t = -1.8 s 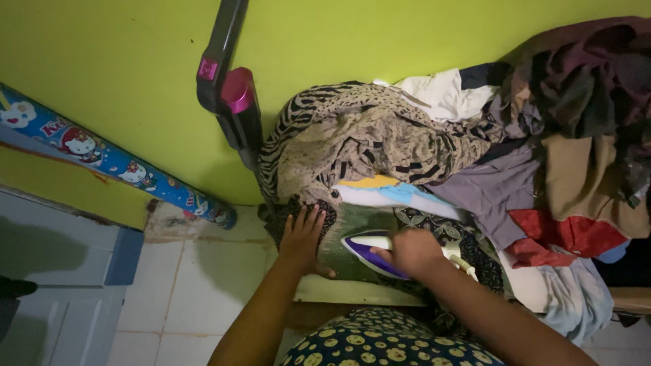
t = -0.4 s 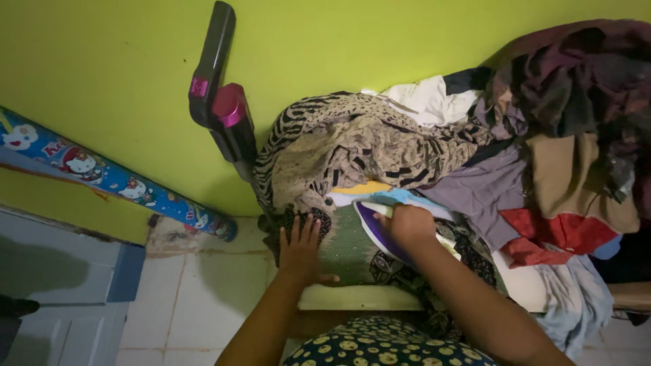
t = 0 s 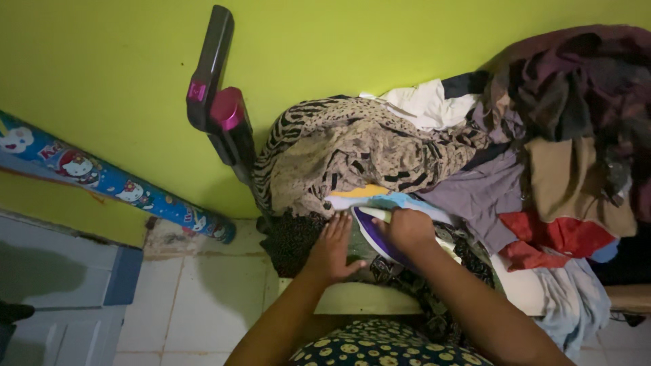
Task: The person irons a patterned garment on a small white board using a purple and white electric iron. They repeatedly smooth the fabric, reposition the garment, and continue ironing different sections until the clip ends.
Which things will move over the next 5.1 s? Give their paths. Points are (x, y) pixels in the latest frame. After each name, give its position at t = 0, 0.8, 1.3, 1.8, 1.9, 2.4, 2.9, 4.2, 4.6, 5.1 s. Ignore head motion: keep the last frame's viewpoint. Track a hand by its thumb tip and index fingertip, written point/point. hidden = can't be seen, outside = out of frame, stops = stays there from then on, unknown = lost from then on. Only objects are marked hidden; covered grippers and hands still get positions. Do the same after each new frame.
purple and white electric iron: (395, 236) (417, 265) (427, 241) (420, 265) (428, 241) (426, 262) (428, 259) (424, 268) (427, 240) (424, 241)
left hand: (365, 264)/(342, 216) (352, 284)/(342, 217) (351, 285)/(340, 217) stops
right hand: (375, 221)/(397, 219) (401, 267)/(419, 256) (411, 230)/(431, 227) (411, 271)/(424, 254) (413, 232)/(433, 229) (417, 280)/(427, 259) (417, 272)/(427, 252) (406, 275)/(422, 261) (409, 231)/(429, 227) (408, 239)/(424, 231)

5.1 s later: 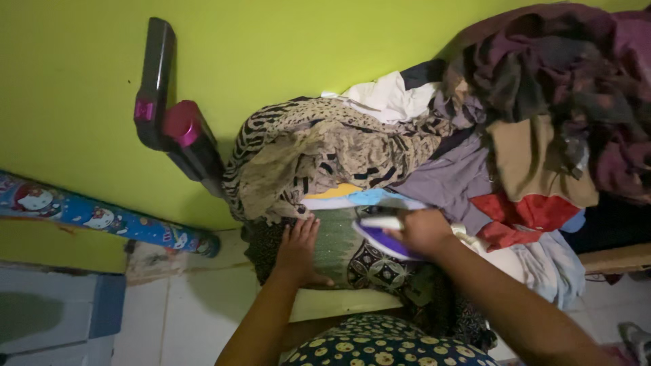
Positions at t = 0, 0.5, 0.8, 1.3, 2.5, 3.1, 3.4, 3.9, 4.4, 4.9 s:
purple and white electric iron: (403, 235) (400, 242) (399, 265) (399, 268) (409, 266) (399, 246) (409, 254) (412, 241) stops
green and black patterned garment: (368, 260) (368, 260) (368, 260) (368, 260) (368, 260) (368, 260) (368, 260) (368, 260) (388, 248) (414, 250)
left hand: (331, 287)/(314, 220) (329, 287)/(313, 220) (329, 287)/(313, 219) (329, 285)/(313, 219) (369, 279)/(354, 220) (368, 279)/(357, 219) (368, 279)/(355, 215) (368, 281)/(356, 216) (371, 279)/(358, 213) (381, 287)/(362, 224)
right hand: (387, 235)/(402, 225) (383, 241)/(402, 231) (392, 283)/(399, 264) (391, 291)/(399, 270) (409, 251)/(403, 251) (404, 231)/(400, 234) (413, 238)/(407, 236) (451, 234)/(450, 229) (482, 282)/(488, 282) (514, 223)/(515, 208)

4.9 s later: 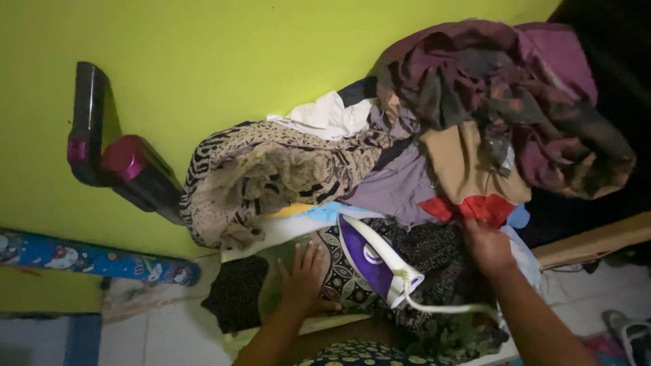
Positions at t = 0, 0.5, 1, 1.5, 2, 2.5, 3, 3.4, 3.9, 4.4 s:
purple and white electric iron: (376, 259) (376, 259) (371, 263) (377, 270) (384, 271) (386, 275) (371, 273) (353, 278) (351, 278) (367, 286)
green and black patterned garment: (346, 277) (365, 288) stops
left hand: (340, 313)/(319, 248) (351, 288)/(321, 240) (348, 303)/(323, 242) (346, 303)/(320, 241) (347, 302)/(322, 239) (349, 303)/(323, 240) (328, 300)/(305, 254) (323, 324)/(304, 256) stops
right hand: (468, 232)/(468, 218) (449, 241)/(459, 227) (367, 252)/(366, 256) (379, 258)/(378, 259) (392, 258)/(385, 265) (394, 262)/(389, 271) (380, 257)/(375, 271) (354, 266)/(353, 278) (350, 268)/(350, 279) (365, 274)/(366, 287)

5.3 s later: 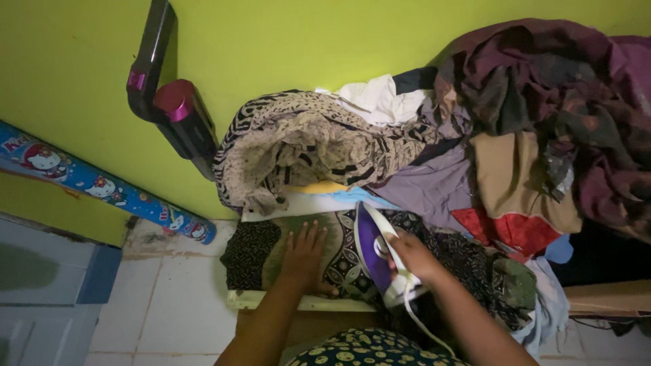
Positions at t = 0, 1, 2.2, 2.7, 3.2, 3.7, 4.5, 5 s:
purple and white electric iron: (384, 252) (415, 253) (366, 289) (364, 281) (363, 282) (365, 271) (367, 272) (370, 265)
left hand: (334, 296)/(323, 227) (335, 295)/(323, 227) (318, 302)/(287, 237) (309, 300)/(291, 236) stops
right hand: (389, 235)/(387, 249) (426, 236)/(420, 248) (364, 292)/(368, 292) (359, 280)/(366, 272) (340, 290)/(368, 279) (343, 275)/(372, 271) (347, 277)/(370, 262) (349, 267)/(373, 253)

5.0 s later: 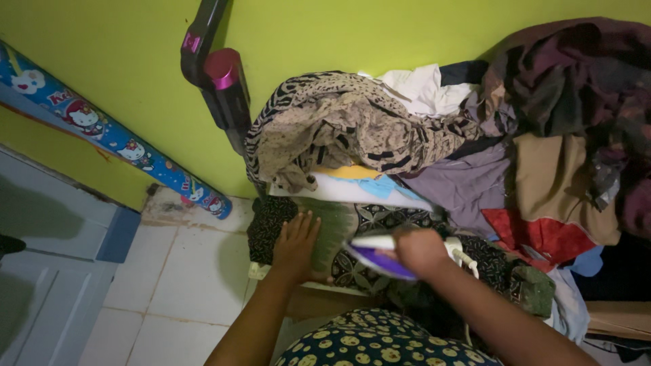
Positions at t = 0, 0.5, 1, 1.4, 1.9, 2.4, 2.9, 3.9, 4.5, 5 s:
purple and white electric iron: (399, 254) (405, 241) (416, 226) (420, 226) (392, 261) (396, 274) (402, 278) (401, 272) (398, 267) (403, 257)
left hand: (330, 283)/(317, 218) (330, 284)/(318, 217) (330, 283)/(317, 218) (330, 282)/(319, 218) (328, 284)/(317, 218) (330, 286)/(318, 218) (328, 285)/(318, 217) (349, 292)/(340, 227) (347, 293)/(336, 223) (346, 294)/(334, 223)
right hand: (378, 254)/(402, 243) (386, 237)/(411, 232) (396, 219)/(419, 216) (399, 214)/(420, 208) (370, 265)/(393, 253) (376, 282)/(400, 269) (384, 283)/(402, 261) (380, 279)/(410, 272) (378, 271)/(395, 251) (380, 256)/(402, 246)

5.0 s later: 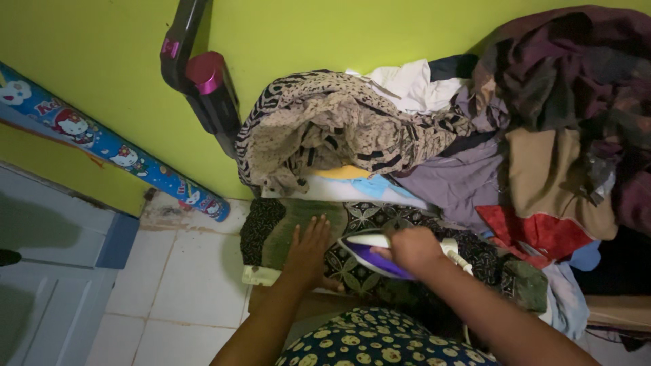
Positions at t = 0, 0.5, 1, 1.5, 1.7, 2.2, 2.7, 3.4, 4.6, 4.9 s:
purple and white electric iron: (395, 254) (400, 247) (400, 230) (399, 223) (397, 225) (413, 218) (412, 232) (393, 274) (391, 269) (383, 269)
left hand: (340, 293)/(326, 222) (340, 293)/(326, 223) (339, 292)/(326, 222) (339, 291)/(325, 222) (339, 291)/(325, 222) (339, 287)/(325, 224) (328, 275)/(319, 234) (315, 259)/(318, 230) stops
right hand: (372, 254)/(394, 244) (377, 243)/(402, 237) (381, 224)/(402, 217) (378, 214)/(396, 202) (376, 218)/(401, 217) (394, 204)/(414, 198) (391, 225)/(415, 221) (376, 282)/(397, 266) (373, 279)/(391, 259) (363, 279)/(380, 259)

